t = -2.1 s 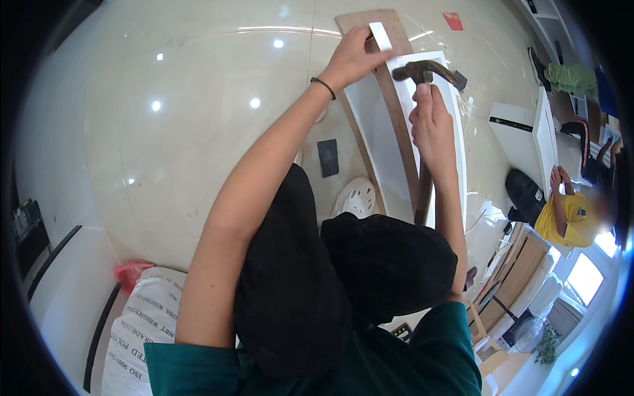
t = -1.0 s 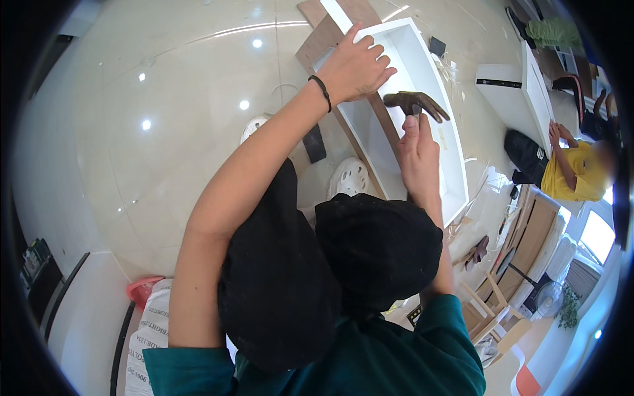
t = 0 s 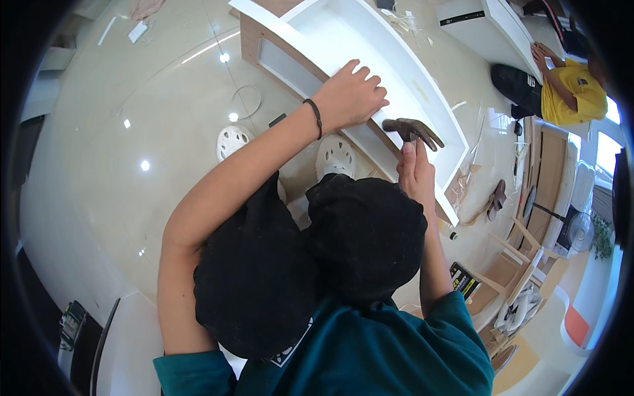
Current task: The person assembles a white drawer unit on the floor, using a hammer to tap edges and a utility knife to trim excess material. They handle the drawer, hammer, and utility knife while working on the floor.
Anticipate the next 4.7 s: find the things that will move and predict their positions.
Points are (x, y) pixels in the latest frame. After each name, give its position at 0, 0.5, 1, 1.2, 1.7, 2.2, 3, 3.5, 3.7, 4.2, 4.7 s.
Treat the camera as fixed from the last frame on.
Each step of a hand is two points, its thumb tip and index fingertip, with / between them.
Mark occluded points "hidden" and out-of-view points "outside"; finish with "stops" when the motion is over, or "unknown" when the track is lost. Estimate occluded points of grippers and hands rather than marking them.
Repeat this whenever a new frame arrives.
claw hammer with wooden handle: (412, 153) (428, 185) (436, 210) (439, 217) (438, 242) (440, 254) (444, 256) (444, 259) (443, 255) (444, 253) (430, 133)
left hand: (382, 103)/(372, 94) (405, 132)/(394, 123) (406, 160)/(392, 137) (403, 165)/(394, 135) (390, 158)/(392, 129) (387, 156)/(389, 129) (389, 157)/(387, 128) (389, 155)/(390, 128) (388, 155)/(388, 128) (352, 11)/outside (242, 5)/(243, 7)
right hand: (409, 142)/(403, 150) (427, 177)/(419, 180) (438, 203)/(427, 205) (442, 211)/(429, 214) (449, 225)/(437, 226) (454, 236)/(441, 238) (463, 236)/(448, 237) (462, 241)/(448, 241) (462, 240)/(448, 241) (449, 252)/(437, 248) (431, 133)/(416, 135)

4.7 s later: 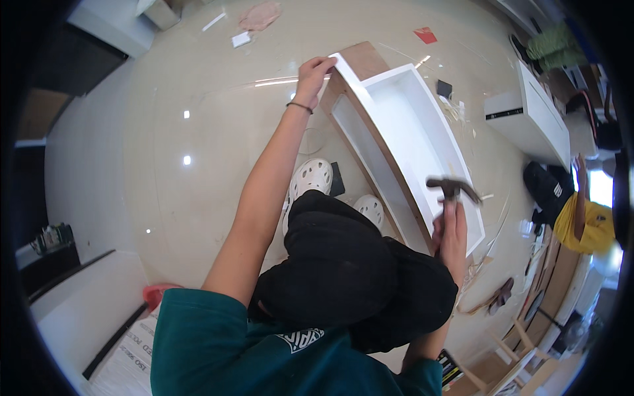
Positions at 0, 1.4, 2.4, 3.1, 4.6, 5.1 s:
claw hammer with wooden handle: (450, 206) (366, 93) hidden (372, 301) (350, 54) (381, 79)
left hand: (336, 60)/(336, 62) (337, 56)/(342, 62) (343, 59)/(336, 60) (327, 51)/(321, 55) (308, 51)/(334, 61) (333, 57)/(339, 62)
right hand: (450, 206)/(438, 207) (354, 61)/(361, 75) (398, 279)/(401, 275) (364, 292)/(372, 291) (345, 57)/(353, 63) (368, 73)/(374, 83)

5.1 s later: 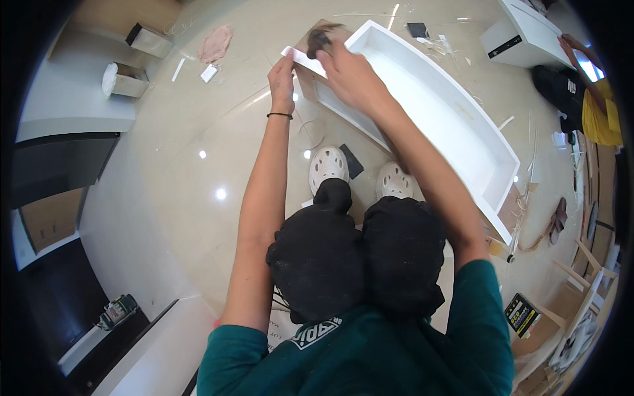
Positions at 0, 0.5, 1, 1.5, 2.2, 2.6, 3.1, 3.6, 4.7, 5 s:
claw hammer with wooden handle: (331, 51) (435, 262) (439, 276) stops
yellow-handled scissors: hidden hidden (488, 309) (488, 309) (482, 297) (485, 301) (512, 238) (417, 179) (279, 120) (280, 143)
left hand: (289, 51)/(299, 52) (282, 47)/(286, 45) (254, 44)/(261, 47) (149, 62)/(149, 65) (137, 35)/(124, 26) (180, 41)/(174, 36) (255, 69)/(252, 56) (295, 75)/(293, 55) (276, 141)/(284, 140) (260, 93)/(268, 100)
right hand: (320, 52)/(333, 57) (429, 246)/(435, 244) (432, 263)/(440, 263) (467, 287)/(474, 289) (474, 290)/(478, 294) (491, 306)/(491, 304) (508, 239)/(513, 223) (436, 176)/(440, 155) (291, 164)/(277, 153) (292, 171)/(283, 164)

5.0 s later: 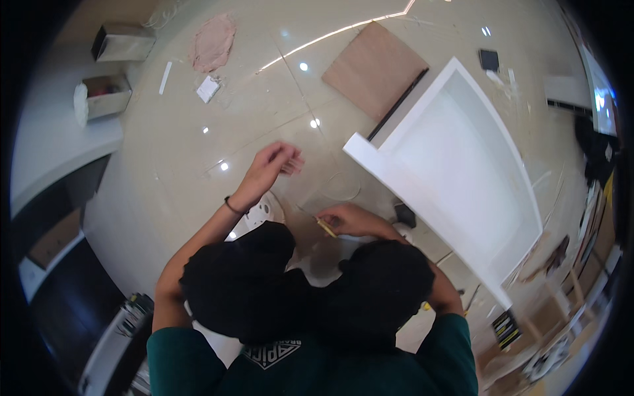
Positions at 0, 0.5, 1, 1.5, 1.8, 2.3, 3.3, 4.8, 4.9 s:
yellow-handled scissors: (321, 223) (338, 226) (315, 232) (291, 230) (298, 216) (324, 201) (330, 189) (319, 205) (319, 205)
left hand: (291, 147)/(300, 151) (375, 132)/(377, 132) (382, 127)/(380, 133) (382, 123)/(380, 131) (385, 121)/(378, 129) (400, 121)/(403, 127) (395, 125)/(396, 123) (378, 122)/(382, 120) (376, 124)/(380, 121)
right hand: (328, 233)/(316, 220) (338, 232)/(345, 216) (331, 216)/(339, 208) (318, 195)/(324, 185) (325, 187)/(326, 179) (342, 184)/(345, 176) (352, 170)/(352, 161) (342, 163)/(343, 162) (342, 162)/(343, 162)

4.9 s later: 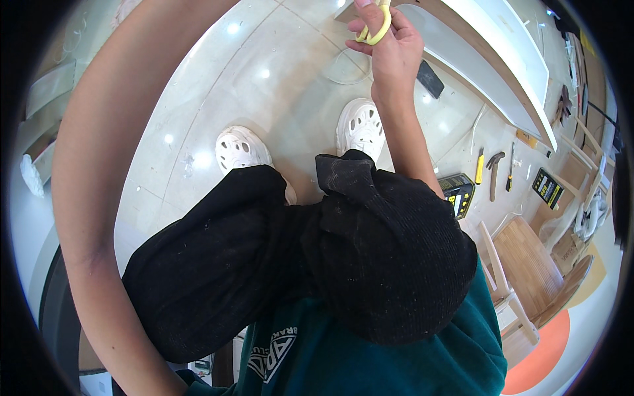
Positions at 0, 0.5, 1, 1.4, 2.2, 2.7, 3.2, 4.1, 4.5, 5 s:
yellow-handled scissors: (378, 16) (379, 16) (378, 17) (380, 14) (381, 11) (383, 9) (387, 7) (377, 9) (332, 103) (331, 117)
right hand: (359, 1)/(354, 12) (358, 2)/(354, 13) (358, 6)/(355, 11) outside/(357, 11) outside/(359, 8) outside/(362, 1) outside/(362, 5) outside/(352, 11) (324, 111)/(335, 99) (327, 114)/(333, 100)

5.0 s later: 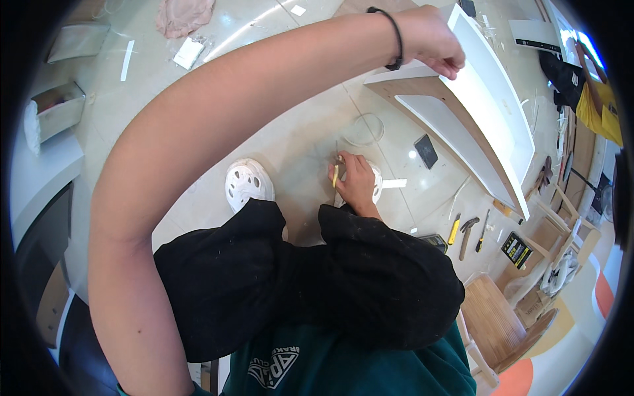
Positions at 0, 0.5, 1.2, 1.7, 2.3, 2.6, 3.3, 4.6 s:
yellow-handled scissors: (337, 170) (338, 171) (335, 185) (326, 177) (374, 164) (414, 170) (238, 106) (252, 117)
black and yellow adhesive can: (433, 244) (433, 244) (433, 244) (433, 244) (433, 244) (433, 244) (405, 257) (370, 256)
left hand: (459, 62)/(455, 66) (447, 66)/(445, 68) (455, 85)/(461, 84) (448, 100)/(452, 81) (432, 81)/(437, 53) (431, 199)/(453, 167) (263, 109)/(249, 106) (283, 145)/(270, 132)
right hand: (333, 167)/(342, 156) (334, 168)/(341, 156) (333, 183)/(339, 163) (330, 177)/(336, 160) (370, 165)/(388, 167) (425, 180)/(449, 182) (437, 245)/(434, 253) (498, 195)/(520, 182)

